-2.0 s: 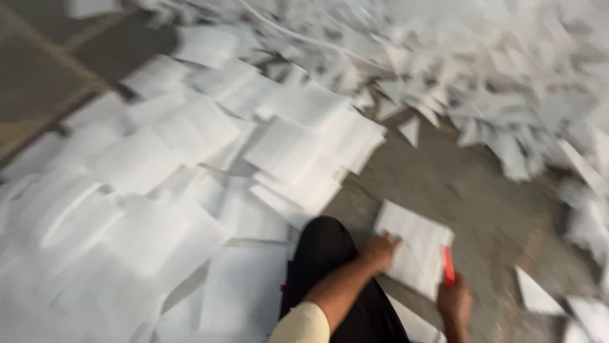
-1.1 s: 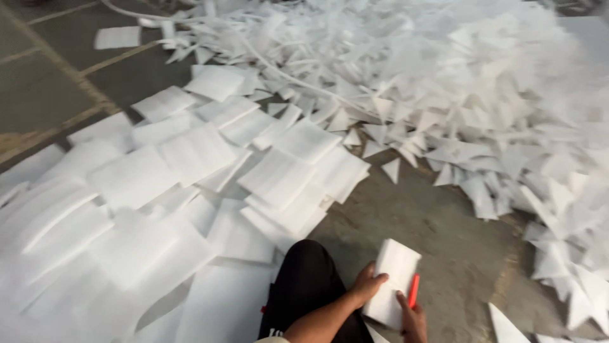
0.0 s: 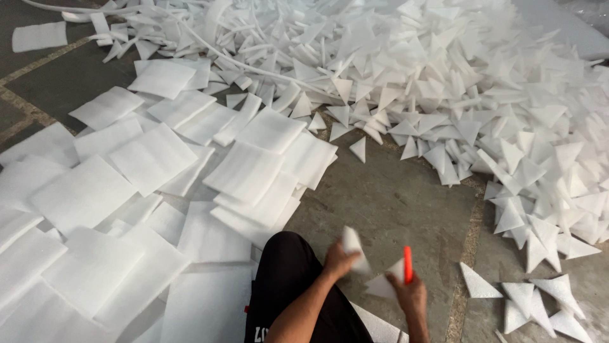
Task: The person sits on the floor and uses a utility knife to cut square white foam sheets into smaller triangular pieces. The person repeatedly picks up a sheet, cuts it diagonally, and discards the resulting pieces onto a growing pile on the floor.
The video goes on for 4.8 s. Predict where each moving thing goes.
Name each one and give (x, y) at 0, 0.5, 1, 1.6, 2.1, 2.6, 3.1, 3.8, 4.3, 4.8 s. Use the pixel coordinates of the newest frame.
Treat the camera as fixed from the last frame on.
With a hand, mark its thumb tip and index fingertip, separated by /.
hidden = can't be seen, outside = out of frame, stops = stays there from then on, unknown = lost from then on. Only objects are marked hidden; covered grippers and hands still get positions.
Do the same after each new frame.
red utility knife: (408, 265) (393, 257) (420, 267) (400, 262) (386, 259) (437, 268) (442, 281) (437, 271) (375, 254) (354, 243)
white foam square: (369, 265) (376, 295) (368, 234) hidden hidden hidden hidden hidden hidden hidden
white foam square: (244, 172) (244, 172) (244, 172) (244, 172) (247, 170) (386, 253) (393, 271) (363, 243) (369, 244) (378, 259)
left hand: (360, 252)/(351, 239) (379, 304)/(383, 267) (368, 248)/(389, 202) (279, 181)/(261, 159) (259, 198)/(252, 178) (353, 263)/(369, 264) (370, 232)/(370, 237) (342, 236)/(315, 223) (353, 259)/(350, 228) (333, 179)/(325, 163)
right hand: (389, 276)/(402, 278) (394, 268)/(390, 270) (412, 266)/(404, 273) (390, 269)/(389, 276) (382, 278)/(387, 273) (436, 269)/(422, 264) (437, 277)/(429, 276) (423, 278)/(429, 272) (380, 283)/(389, 266) (365, 253)/(374, 234)

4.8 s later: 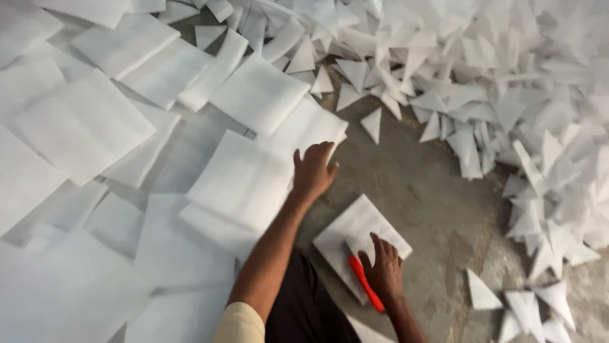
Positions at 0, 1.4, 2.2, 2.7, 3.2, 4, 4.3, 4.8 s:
red utility knife: (364, 280) hidden (373, 295) stops
long white foam strips: hidden outside (391, 131) (443, 262) outside outside outside outside
left hand: (337, 165)/(330, 142) (324, 145)/(320, 142) (260, 176)/(244, 139) (382, 149)/(383, 134) (429, 285)/(410, 271) outside/(454, 337) (338, 248)/(336, 239) (464, 342)/(480, 293)
right hand: (360, 255)/(373, 234) (343, 3)/outside (501, 204)/(502, 189) (460, 323)/(464, 298) unknown

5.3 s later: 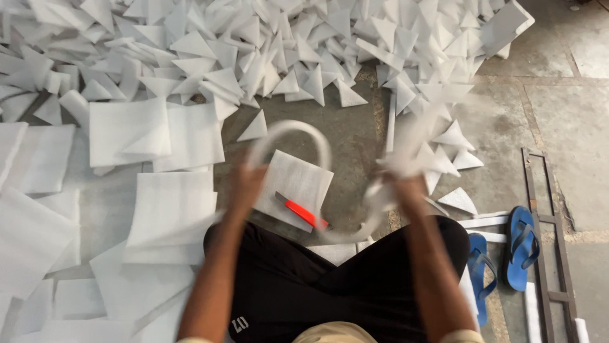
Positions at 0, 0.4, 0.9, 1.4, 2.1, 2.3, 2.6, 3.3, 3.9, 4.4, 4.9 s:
red utility knife: (303, 212) (303, 212) (303, 212) (303, 212) (327, 201) (334, 198) (312, 200) (269, 160) (295, 204) (307, 224) (272, 161)
white foam square: (294, 190) (294, 190) (294, 190) (294, 190) (301, 200) (294, 188) (287, 189) (277, 187) stops
long white foam strips: (381, 195) (303, 164) outside hidden hidden hidden hidden hidden hidden hidden hidden
left hand: (265, 169)/(246, 154) (300, 195)/(288, 165) (270, 202)/(256, 166) (276, 202)/(262, 177) (283, 212)/(289, 190) (282, 212)/(274, 192) (281, 208)/(273, 179) (278, 202)/(271, 177) (279, 205)/(271, 178) (292, 213)/(277, 187) (280, 207)/(272, 179)
right hand: (395, 171)/(395, 174) (296, 197)/(296, 175) (505, 264)/(509, 257) (505, 259)/(516, 251) (329, 221)/(336, 204) (333, 213)/(340, 202) (320, 216)/(321, 195) (282, 179)/(277, 158) (312, 218)/(306, 203) (322, 241)/(317, 219) (287, 178)/(283, 160)

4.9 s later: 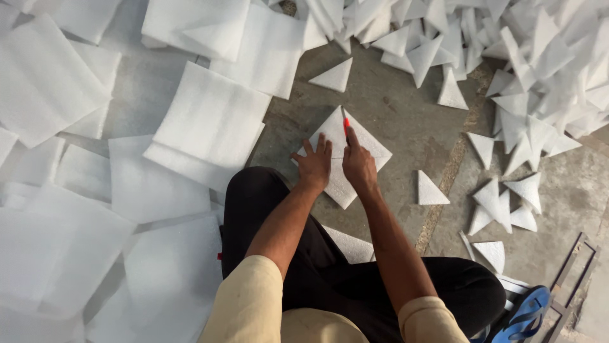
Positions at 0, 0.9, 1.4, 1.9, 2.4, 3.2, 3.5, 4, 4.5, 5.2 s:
red utility knife: (346, 126) (347, 246) (346, 155) (344, 174) (351, 220) (339, 147) (345, 227) (410, 203) (418, 226) (418, 226)
white foam square: (343, 156) (339, 164) (338, 160) (340, 158) (340, 150) (338, 160) (338, 159) (354, 181) (354, 192) (345, 201)
left hand: (321, 173)/(327, 141) (323, 192)/(326, 148) (328, 187)/(323, 147) (325, 181)/(325, 143) (329, 177)/(328, 157) (322, 173)/(328, 146) (324, 170)/(329, 145) (325, 181)/(333, 168) (339, 180)/(333, 161) (338, 178)/(335, 165)
right hand: (347, 149)/(352, 128) (352, 258)/(351, 233) (346, 173)/(350, 151) (348, 190)/(349, 170) (351, 232)/(355, 207) (343, 163)/(346, 142) (349, 234)/(351, 213) (383, 202)/(406, 188) (368, 195)/(378, 184) (345, 210)/(345, 200)

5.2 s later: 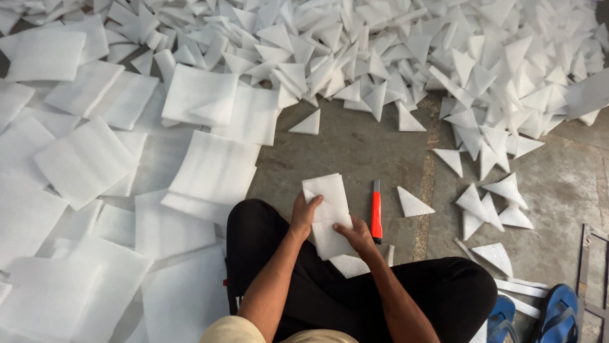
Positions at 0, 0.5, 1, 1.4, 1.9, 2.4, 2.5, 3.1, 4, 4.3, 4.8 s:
red utility knife: (377, 213) (377, 213) (377, 213) (377, 213) (376, 207) (372, 202) (370, 204) (370, 198) (301, 163) (284, 141) (289, 156)
white foam square: (329, 215) (334, 228) (334, 215) (343, 251) hidden hidden hidden hidden hidden hidden hidden
white foam square: (214, 170) (214, 170) (214, 170) (214, 170) (214, 170) (213, 166) (213, 165) (303, 167) (317, 182) stops
left hand: (320, 198)/(319, 190) (328, 245)/(329, 217) (311, 210)/(314, 198) (346, 261)/(341, 215) (316, 82)/(292, 45) (250, 199)/(226, 167) (249, 196)/(229, 163) (322, 197)/(319, 177) (309, 207)/(307, 172) stops
right hand: (335, 227)/(336, 221) (333, 242)/(343, 208) (354, 216)/(361, 213) (367, 211)/(358, 208) (364, 216)/(386, 205) (366, 220)/(382, 204) (366, 219)/(382, 205) (369, 206)/(372, 204) (327, 199)/(326, 176) (314, 174)/(312, 153) (321, 185)/(319, 169)

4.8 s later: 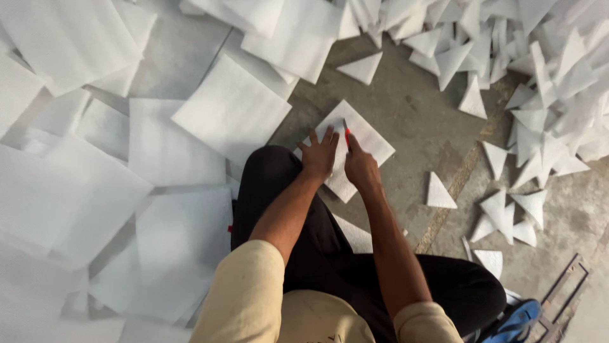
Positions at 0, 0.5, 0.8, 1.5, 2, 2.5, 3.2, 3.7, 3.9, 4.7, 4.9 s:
red utility knife: (347, 135) (353, 218) (359, 183) (355, 117) (351, 226) (358, 143) (355, 195) (363, 191) (364, 159) (360, 174) (360, 214)
white foam square: (344, 150) (353, 143) (351, 149) (349, 150) (352, 152) (351, 151) (352, 152) (356, 146) stops
left hand: (326, 167)/(335, 132) (332, 176)/(339, 135) (333, 177)/(337, 132) (333, 173)/(339, 132) (336, 177)/(340, 135) (337, 172)/(338, 135) (332, 166)/(339, 135) (342, 168)/(342, 145) (344, 173)/(346, 135) (340, 164)/(346, 131) (341, 166)/(347, 135)
right hand: (348, 155)/(351, 134) (355, 240)/(357, 213) (357, 202)/(364, 180) (355, 136)/(359, 117) (352, 244)/(355, 219) (355, 164)/(363, 142) (356, 211)/(358, 189) (359, 211)/(366, 189) (359, 177)/(366, 155) (359, 191)/(361, 172) (359, 232)/(367, 211)

